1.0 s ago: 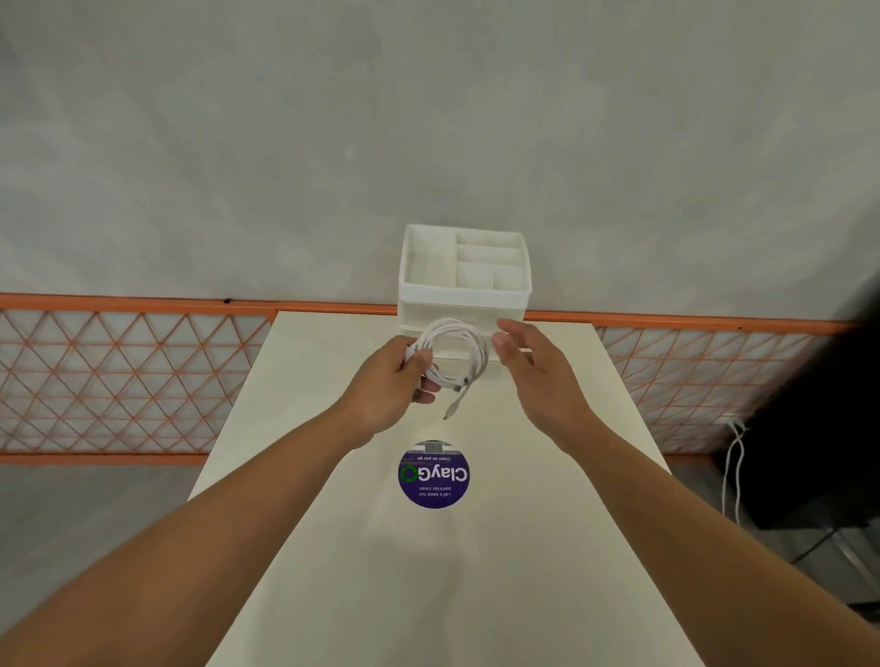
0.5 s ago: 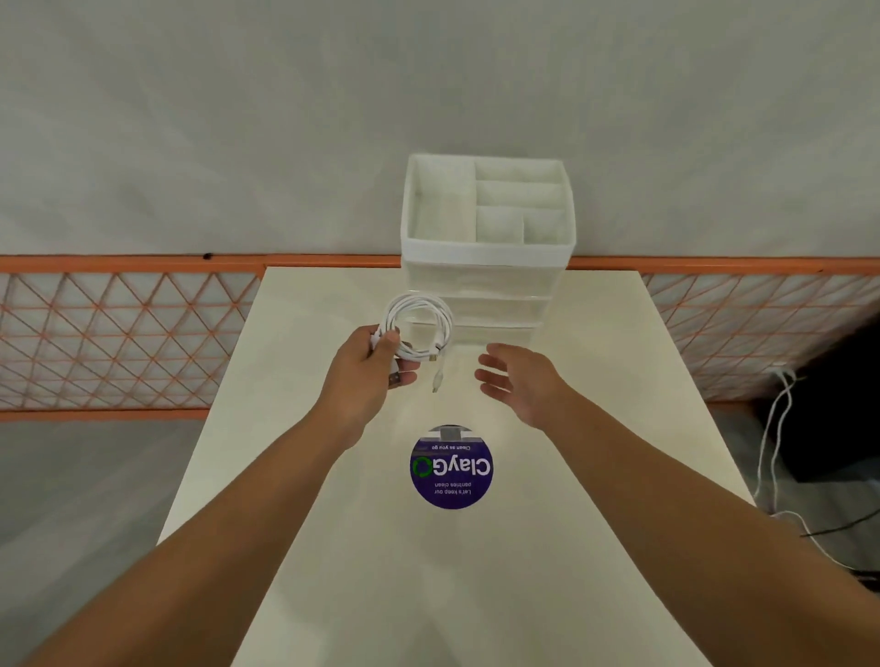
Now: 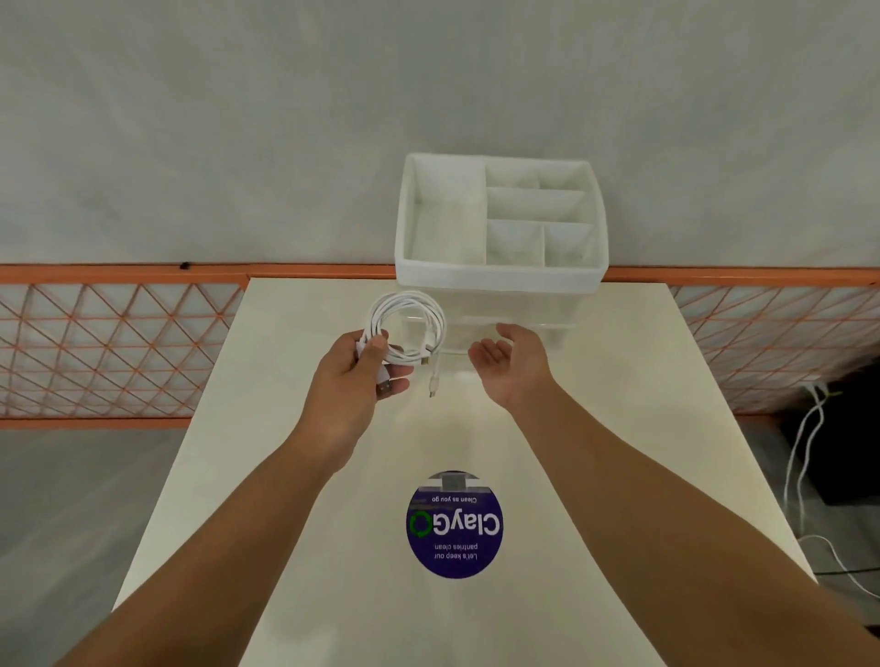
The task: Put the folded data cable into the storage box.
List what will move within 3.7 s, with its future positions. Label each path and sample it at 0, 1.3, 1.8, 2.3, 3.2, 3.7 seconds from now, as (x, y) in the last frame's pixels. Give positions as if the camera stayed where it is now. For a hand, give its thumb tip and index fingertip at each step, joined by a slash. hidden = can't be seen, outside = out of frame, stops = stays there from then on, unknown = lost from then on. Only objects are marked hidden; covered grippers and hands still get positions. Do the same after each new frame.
coiled white data cable: (407, 329) (490, 333) (498, 368) (500, 368) (499, 370) hidden
clear plastic drawer: (474, 349) (481, 398) (486, 389) (488, 390) (488, 389) (491, 345)
left hand: (375, 337)/(389, 339) (458, 326)/(472, 341) (475, 360)/(470, 368) (478, 353)/(462, 346) (477, 274)/(466, 275) (479, 270)/(473, 271)
right hand: (488, 329)/(488, 335) (491, 416)/(488, 419) (492, 417)/(487, 419) (492, 417)/(488, 419) (490, 421)/(486, 424) (483, 343)/(483, 343)

